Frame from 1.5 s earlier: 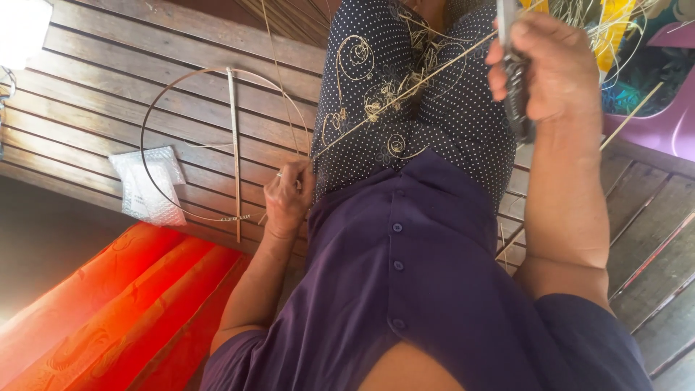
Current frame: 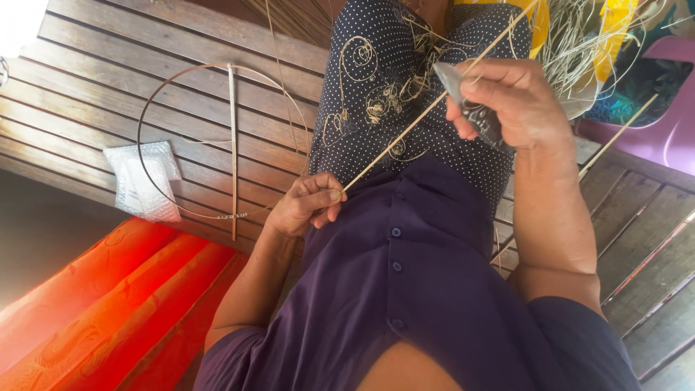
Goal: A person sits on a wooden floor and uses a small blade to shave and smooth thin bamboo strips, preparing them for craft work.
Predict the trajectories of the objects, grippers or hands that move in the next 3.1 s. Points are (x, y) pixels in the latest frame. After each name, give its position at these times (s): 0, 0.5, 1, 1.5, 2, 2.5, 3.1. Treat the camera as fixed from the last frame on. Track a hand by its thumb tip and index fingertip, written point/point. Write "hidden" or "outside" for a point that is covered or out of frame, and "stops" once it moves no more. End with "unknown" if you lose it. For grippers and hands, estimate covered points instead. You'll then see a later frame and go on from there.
small knife with black handle: (471, 106) (566, 45) (398, 155) (472, 99) (493, 89) (400, 142) (423, 122)
thin bamboo strip: (437, 102) (384, 85) (420, 80) (428, 103) (370, 68) (433, 66) (426, 73)
left hand: (340, 195)/(342, 199) (313, 183)/(315, 189) (357, 169)/(364, 171) (330, 194)/(336, 195) (320, 153)/(320, 159) (359, 134)/(357, 137) (346, 146)/(345, 150)
right hand: (462, 87)/(455, 99) outside (388, 147)/(366, 135) (467, 80)/(450, 82) (481, 60)/(477, 64) (386, 122)/(373, 111) (416, 93)/(408, 87)

